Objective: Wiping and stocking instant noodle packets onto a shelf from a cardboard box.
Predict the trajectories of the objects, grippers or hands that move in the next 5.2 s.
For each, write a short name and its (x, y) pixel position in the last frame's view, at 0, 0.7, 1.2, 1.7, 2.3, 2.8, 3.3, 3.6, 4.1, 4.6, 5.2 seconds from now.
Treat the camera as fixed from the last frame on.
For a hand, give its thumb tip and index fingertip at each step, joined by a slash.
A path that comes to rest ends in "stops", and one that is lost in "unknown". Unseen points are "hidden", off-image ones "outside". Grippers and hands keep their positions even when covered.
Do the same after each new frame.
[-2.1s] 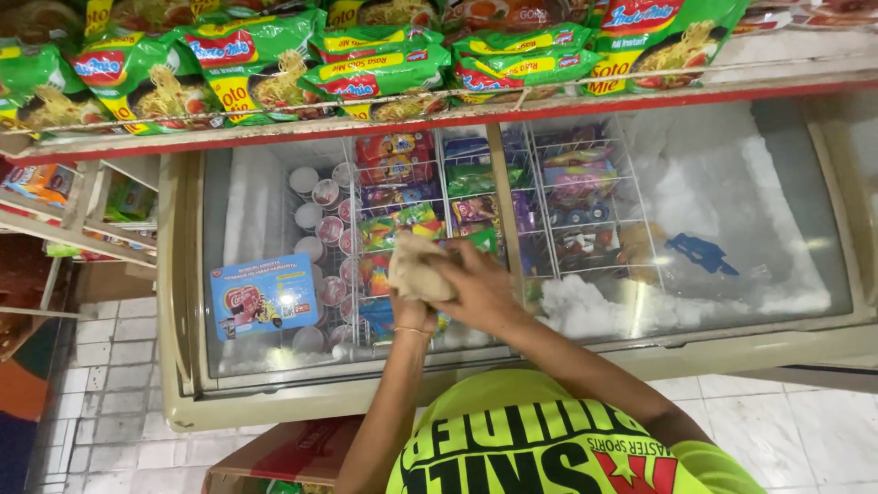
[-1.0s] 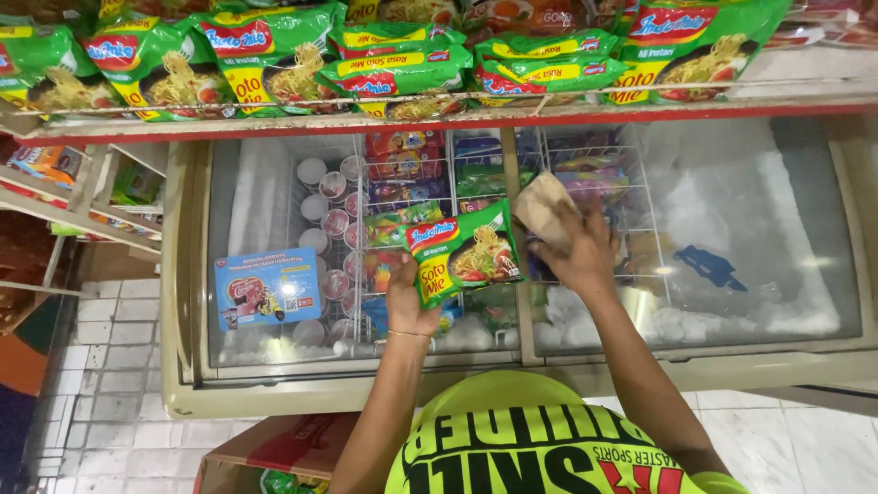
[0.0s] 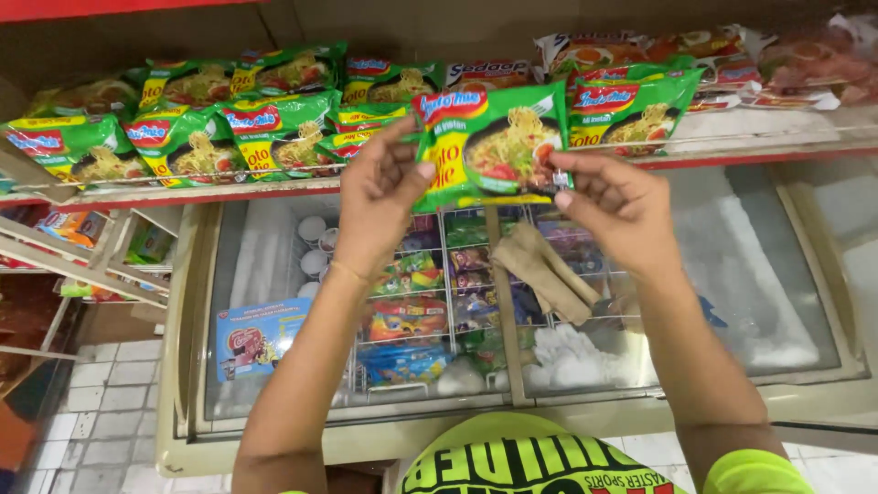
beige cloth: (543, 270) (543, 270) (543, 270) (543, 270) (543, 270) (534, 263) (413, 416) (338, 471) outside outside outside
green Indomie noodle packet: (491, 145) (498, 45) (494, 67) (490, 69) (493, 69) (493, 69) hidden hidden hidden hidden hidden
left hand: (431, 168)/(419, 125) (437, 51)/(447, 44) (435, 70)/(431, 74) (430, 74)/(428, 66) (421, 72)/(434, 66) (406, 343)/(409, 340) (403, 460)/(405, 461) outside outside outside outside
right hand: (554, 199)/(555, 157) (551, 68)/(542, 59) (552, 82)/(537, 86) (553, 84)/(533, 71) (573, 117)/(577, 110) (546, 302)/(551, 266) (446, 434)/(424, 396) (377, 469)/(347, 455) outside outside outside

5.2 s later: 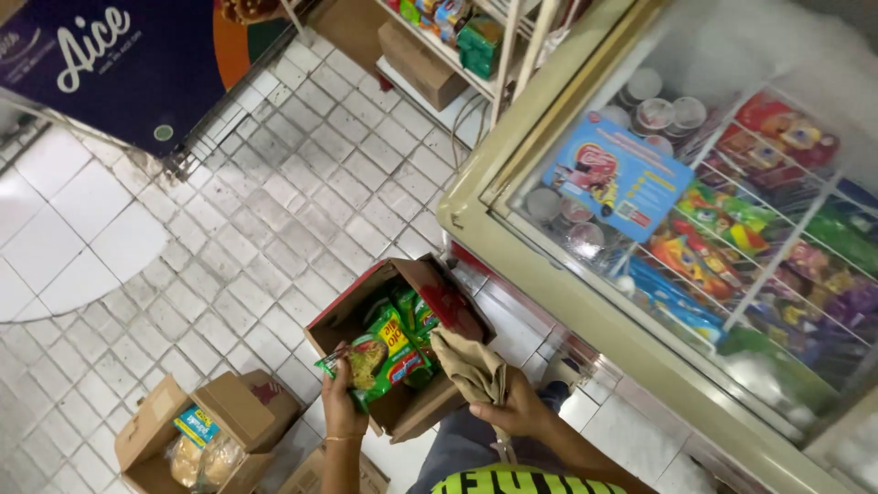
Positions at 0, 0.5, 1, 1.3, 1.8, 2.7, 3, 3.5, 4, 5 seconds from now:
beige cloth: (472, 370) (740, 377) outside outside outside outside (781, 279) (815, 265) (855, 265) outside
green Indomie noodle packet: (373, 360) (758, 340) outside (848, 339) (844, 341) (786, 294) (784, 288) (752, 292) (794, 290) outside
left hand: (340, 361)/(344, 343) (672, 318)/(670, 291) (846, 338)/(849, 327) (801, 303)/(810, 300) (811, 287)/(818, 291) (738, 308)/(708, 286) (701, 306)/(709, 306) (718, 291)/(702, 299) (752, 291)/(740, 301) outside
right hand: (477, 409)/(465, 364) (716, 429)/(762, 376) outside outside outside outside (781, 313)/(822, 288) (811, 297)/(844, 276) (842, 290)/(872, 277) outside

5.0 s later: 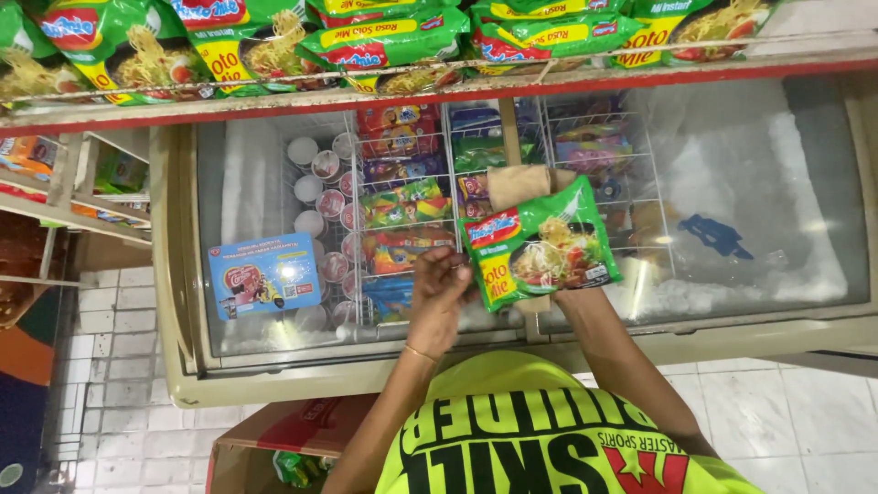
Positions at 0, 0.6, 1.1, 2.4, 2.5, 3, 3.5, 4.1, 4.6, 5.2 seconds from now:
beige cloth: (524, 187) (532, 226) (527, 223) (542, 224) stops
green Indomie noodle packet: (539, 244) (475, 267) (498, 277) (447, 6) outside outside outside outside outside outside
left hand: (470, 266)/(448, 250) (464, 262)/(466, 260) (478, 274)/(475, 276) outside outside outside outside outside outside outside
right hand: (529, 245)/(526, 227) (504, 254)/(527, 207) (531, 248)/(540, 230) (533, 27)/outside (516, 1)/outside outside outside outside outside outside

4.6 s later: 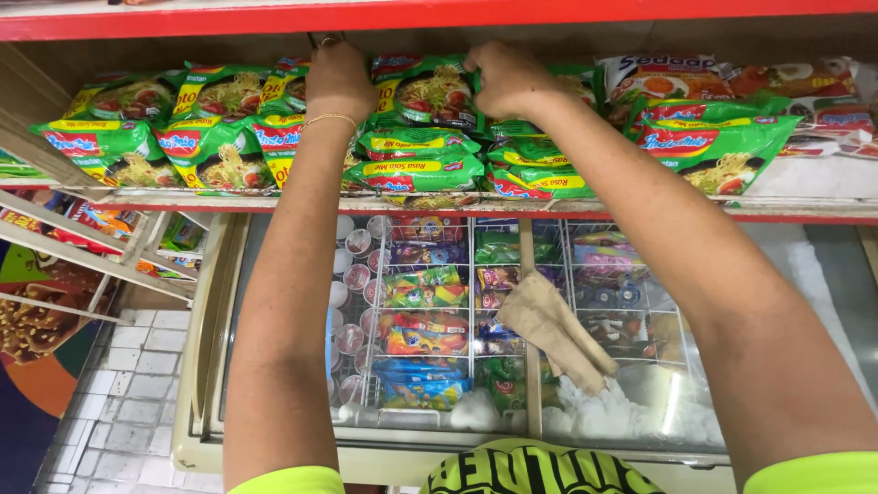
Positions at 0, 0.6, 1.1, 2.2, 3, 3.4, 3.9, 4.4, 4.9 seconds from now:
beige cloth: (553, 328) (553, 328) (553, 328) (553, 328) (377, 441) outside outside outside (394, 451)
green Indomie noodle packet: hidden hidden hidden hidden hidden hidden outside outside (295, 444)
left hand: (353, 81)/(353, 70) (355, 93)/(374, 64) (361, 97)/(373, 72) (341, 296)/(347, 303) outside outside outside outside outside/(246, 489)
right hand: (494, 97)/(471, 72) (488, 101)/(471, 77) (481, 98)/(472, 72) (533, 310)/(546, 282) (389, 478)/(377, 427) outside outside outside (416, 469)/(382, 465)

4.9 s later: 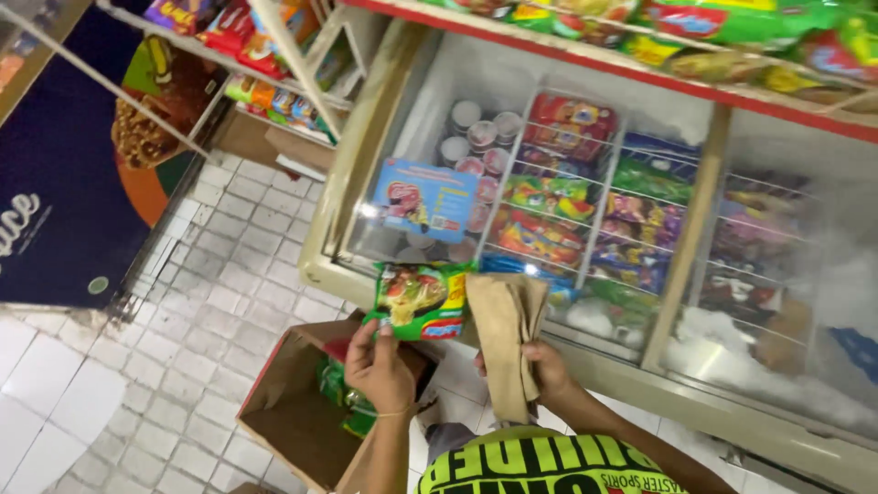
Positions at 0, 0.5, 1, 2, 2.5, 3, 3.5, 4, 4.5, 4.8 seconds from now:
beige cloth: (506, 333) (683, 274) (621, 234) (636, 229) (648, 252) (615, 246) (699, 232) (534, 234) (595, 196) (634, 190)
green Indomie noodle packet: (423, 299) (599, 256) (564, 270) (569, 266) (566, 247) (607, 285) (573, 244) (583, 233) (559, 252) (565, 226)
left hand: (383, 333)/(375, 324) (603, 287)/(583, 260) (535, 245)/(554, 253) (529, 243)/(533, 255) (515, 232)/(534, 240) (593, 256)/(571, 223) (546, 250)/(530, 248) (546, 271)/(526, 250) (552, 271)/(531, 254) (555, 268)/(530, 240)
right hand: (527, 354)/(487, 344) (672, 302)/(675, 260) (599, 262)/(633, 226) (622, 259)/(648, 234) (625, 268)/(641, 253) (624, 269)/(605, 269) (703, 243)/(686, 234) (539, 265)/(552, 234) (589, 227)/(613, 204) (617, 214)/(634, 196)

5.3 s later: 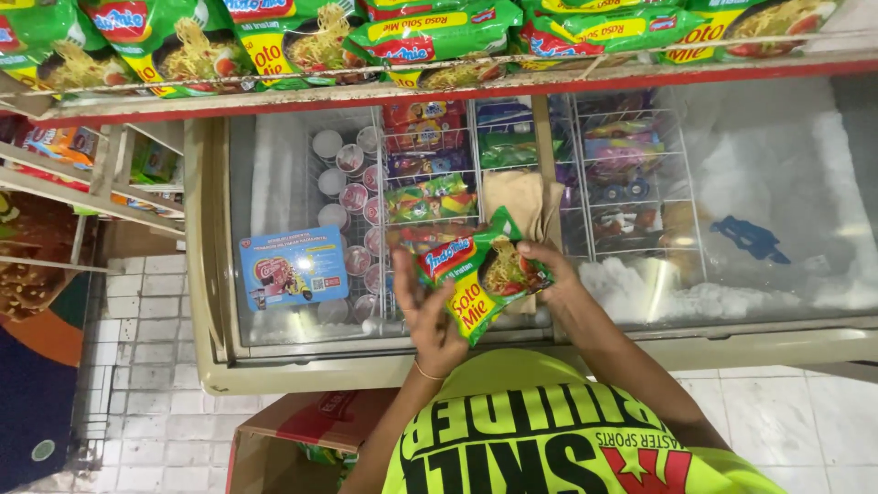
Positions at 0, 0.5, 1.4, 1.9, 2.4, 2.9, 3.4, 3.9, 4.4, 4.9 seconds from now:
beige cloth: (524, 209) (549, 189) (441, 244) (480, 212) (504, 233) (488, 228) stops
green Indomie noodle packet: (480, 274) (465, 254) (451, 274) (443, 273) (425, 259) (487, 188) outside outside outside outside
left hand: (462, 297)/(459, 283) (428, 260)/(424, 242) (419, 267)/(433, 258) (396, 275)/(415, 272) (354, 265)/(384, 260) (420, 195)/(418, 183) outside outside outside outside
right hand: (517, 248)/(516, 249) (523, 209)/(554, 173) (451, 274)/(456, 236) (479, 236)/(500, 211) (500, 230)/(497, 207) (568, 196)/(571, 179) outside outside outside outside

